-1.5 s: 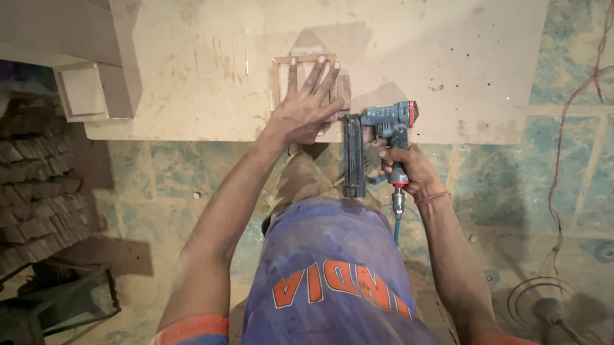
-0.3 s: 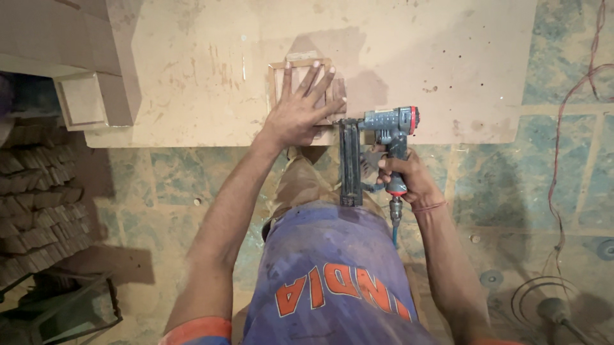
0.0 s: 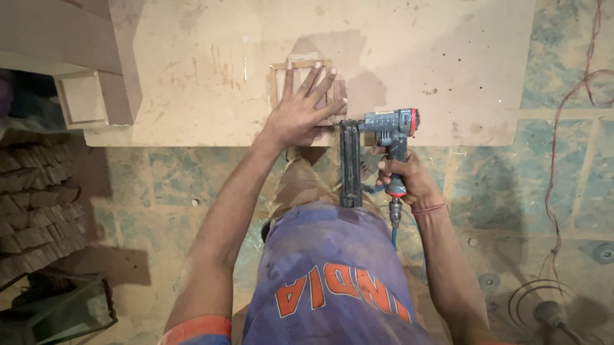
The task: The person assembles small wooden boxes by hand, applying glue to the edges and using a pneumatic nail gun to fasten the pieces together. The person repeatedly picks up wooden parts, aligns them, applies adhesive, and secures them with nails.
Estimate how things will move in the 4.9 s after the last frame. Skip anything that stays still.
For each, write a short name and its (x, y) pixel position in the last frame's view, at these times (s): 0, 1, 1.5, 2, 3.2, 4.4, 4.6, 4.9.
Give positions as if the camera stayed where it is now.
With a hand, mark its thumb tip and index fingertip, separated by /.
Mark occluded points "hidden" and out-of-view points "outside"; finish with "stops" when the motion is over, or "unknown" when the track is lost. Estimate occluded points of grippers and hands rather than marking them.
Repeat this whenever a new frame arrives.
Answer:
blue-grey pneumatic nail gun: (378, 146) (364, 161) (365, 162) (365, 163) (398, 140) (275, 180) (274, 185) (277, 177)
left hand: (324, 131)/(348, 101) (343, 148)/(337, 152) (343, 149)/(337, 148) (342, 151)/(331, 142) (273, 125)/(319, 119) (284, 116)/(307, 136) (284, 117)/(306, 137) (285, 119)/(303, 132)
right hand: (383, 164)/(377, 153) (357, 195)/(356, 156) (364, 196)/(357, 158) (364, 201)/(357, 159) (392, 152)/(420, 132) (266, 184)/(274, 178) (267, 187)/(274, 182) (267, 181)/(273, 175)

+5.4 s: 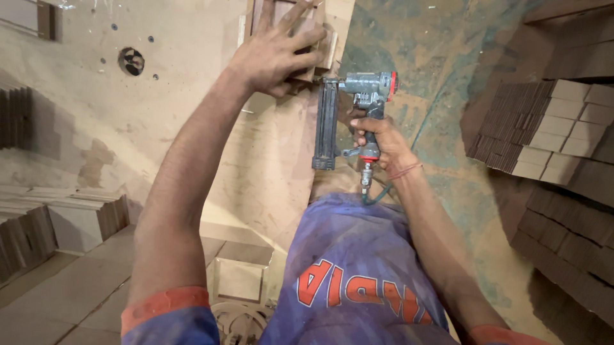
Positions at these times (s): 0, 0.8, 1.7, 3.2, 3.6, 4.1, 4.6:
blue-grey pneumatic nail gun: (353, 110) (354, 113) (356, 113) (324, 131) (325, 133) (324, 135) (326, 138)
left hand: (296, 88)/(313, 62) (291, 85)/(316, 60) (291, 84)/(316, 60) (307, 118)/(295, 116) (309, 120)/(296, 119) (304, 122)/(294, 122) (306, 125)/(294, 123)
right hand: (354, 123)/(350, 114) (355, 127)/(352, 117) (357, 128)/(354, 117) (321, 163)/(323, 114) (321, 165)/(326, 116) (323, 167)/(329, 119) (327, 167)/(332, 122)

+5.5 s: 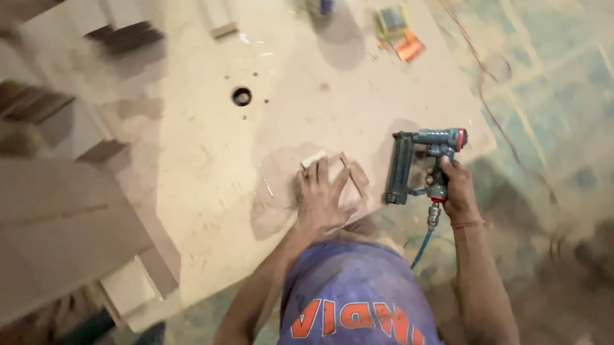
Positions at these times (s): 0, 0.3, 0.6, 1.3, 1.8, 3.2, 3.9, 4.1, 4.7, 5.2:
blue-grey pneumatic nail gun: (426, 161) (422, 108) (419, 86) stops
small square wooden box: (333, 187) (307, 190) (273, 211) (186, 297) (133, 298) hidden hidden hidden hidden hidden
grooved rectangular wooden panel: (219, 16) (219, 16) (219, 16) (219, 16) (219, 16) (219, 16) (210, 37) (214, 128) (242, 241) (287, 257)
grooved rectangular wooden panel: hidden hidden hidden hidden hidden (194, 20) (193, 36) (191, 130) (206, 270) (263, 274)
left hand: (357, 210)/(350, 166) (289, 212)/(294, 168) (241, 240)/(256, 204) (159, 316)/(174, 272) (115, 300)/(95, 277) (141, 338)/(132, 335) (251, 229)/(247, 218) (228, 175)/(202, 166) (268, 254)/(243, 232) (314, 282)/(281, 235)
right hand: (445, 158)/(435, 158) (439, 103)/(431, 101) (435, 79)/(434, 77) (232, 320)/(194, 260) (169, 316)/(143, 294) (179, 146)/(166, 113) (199, 38)/(217, 30) (221, 137)/(212, 108) (253, 252)/(222, 223) (295, 274)/(278, 247)

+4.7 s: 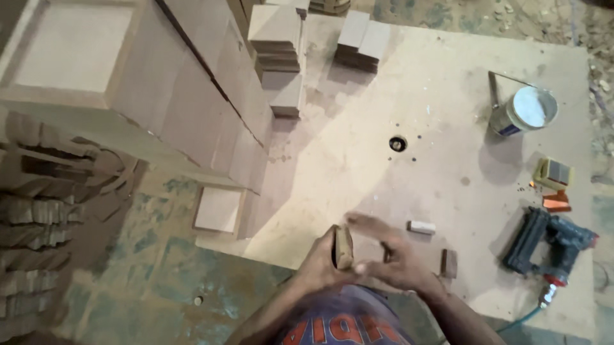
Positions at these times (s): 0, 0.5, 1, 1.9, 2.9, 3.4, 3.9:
flat wooden glue spreader stick: (520, 81) (520, 81) (520, 81) (516, 70) (540, 140) (376, 217) (369, 219)
grooved rectangular wooden panel: (345, 247) (362, 287) (375, 276) (313, 247) (324, 240) (346, 225) (339, 235)
grooved rectangular wooden panel: (340, 248) (359, 285) (376, 273) (315, 242) (325, 237) (345, 225) (333, 237)
left hand: (357, 272)/(348, 242) (383, 325)/(368, 267) (370, 296)/(359, 264) (316, 222)/(322, 231) (333, 248)/(329, 227) (360, 246)/(359, 212) (348, 261)/(350, 228)
right hand: (359, 262)/(354, 224) (364, 306)/(362, 274) (368, 289)/(364, 256) (495, 66)/(496, 68) (540, 140)/(536, 139) (382, 233)/(377, 214) (383, 236)/(378, 217)

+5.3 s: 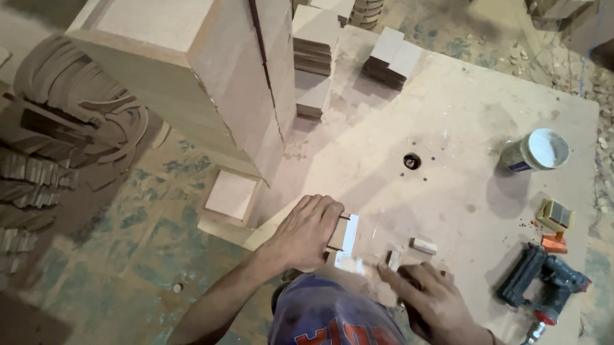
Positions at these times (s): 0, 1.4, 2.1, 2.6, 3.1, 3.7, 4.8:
flat wooden glue spreader stick: (374, 271) (356, 259) (382, 211) (379, 208) (416, 196) (364, 248) (393, 219)
grooved rectangular wooden panel: (336, 231) (317, 207) (351, 218) (346, 216) (352, 221) (331, 204) (341, 203)
grooved rectangular wooden panel: (334, 234) (316, 210) (346, 221) (343, 219) (350, 224) (330, 207) (339, 206)
left hand: (321, 248)/(338, 210) (306, 210)/(320, 184) (361, 226)/(337, 203) (359, 232)/(331, 204) (344, 227)/(345, 221) (320, 209)/(322, 208) (333, 206)/(335, 206)
right hand: (411, 295)/(384, 267) (368, 278)/(354, 255) (353, 237)/(396, 204) (347, 227)/(386, 197) (390, 216)/(401, 203) (376, 261)/(368, 245) (403, 231)/(399, 211)

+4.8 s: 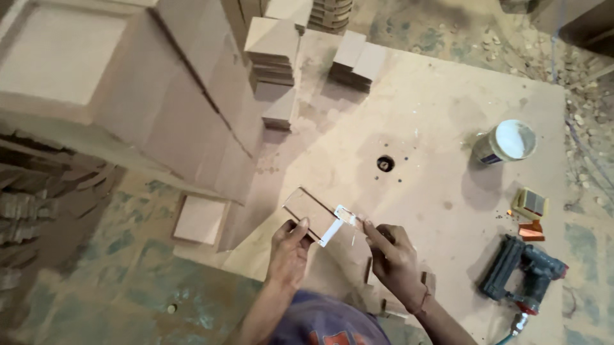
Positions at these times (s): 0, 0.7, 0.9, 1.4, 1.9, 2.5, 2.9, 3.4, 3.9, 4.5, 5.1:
flat wooden glue spreader stick: (365, 227) (525, 150) (522, 160) stops
grooved rectangular wooden panel: (313, 216) (302, 231) (328, 229) (350, 215) (323, 222) (328, 206) (321, 210) (344, 164) stops
grooved rectangular wooden panel: (312, 218) (299, 233) (311, 231) (302, 245) (308, 253) (310, 258) (313, 246) (329, 184) stops
unglued rectangular wooden panels: (369, 60) (369, 60) (369, 60) (369, 60) (369, 60) (369, 60) (369, 60) (369, 60) (374, 58) (373, 70) (310, 250)
left hand: (304, 220)/(306, 219) (297, 245)/(289, 239) (318, 241)/(308, 230) (295, 259)/(298, 247) (308, 271)/(312, 252) (307, 276)/(309, 254) (306, 265)/(312, 246) (327, 203)/(330, 185) (306, 239)/(306, 226) (315, 225)/(318, 210) (285, 259)/(283, 239)
right hand: (377, 237)/(370, 219) (514, 150)/(530, 135) (408, 196)/(403, 178) (357, 212)/(357, 202) (331, 218)/(325, 207) (336, 213)/(331, 199) (322, 232)/(326, 200) (361, 98)/(374, 81) (364, 76)/(385, 53) (373, 72)/(374, 74) (324, 270)/(321, 241)

